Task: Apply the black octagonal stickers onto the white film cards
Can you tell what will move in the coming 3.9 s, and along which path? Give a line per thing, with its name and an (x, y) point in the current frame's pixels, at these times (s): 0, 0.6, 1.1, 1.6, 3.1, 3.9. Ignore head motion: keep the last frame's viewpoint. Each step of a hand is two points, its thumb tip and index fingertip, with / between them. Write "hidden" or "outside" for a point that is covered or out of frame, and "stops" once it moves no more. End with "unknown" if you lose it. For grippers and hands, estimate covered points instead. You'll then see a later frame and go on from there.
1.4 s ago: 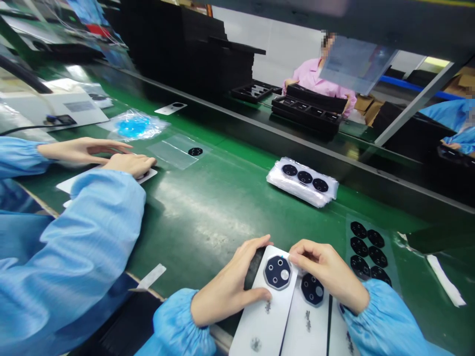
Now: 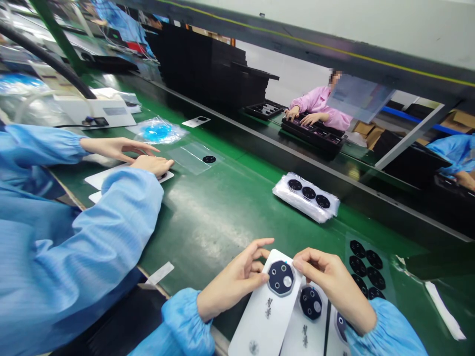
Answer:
white phone back panel with black octagonal camera piece: (269, 305) (282, 308) (294, 294) (287, 265) (286, 254) (289, 258)
left hand: (275, 275)/(276, 242) (278, 284)/(277, 245) (278, 279)/(276, 266) (271, 261)/(267, 253) (270, 257)/(266, 250) (273, 258)/(268, 251)
right hand: (293, 259)/(294, 271) (285, 251)/(288, 261) (284, 238)/(282, 244) (288, 256)/(287, 257) (287, 262)/(280, 268) (300, 252)/(304, 253)

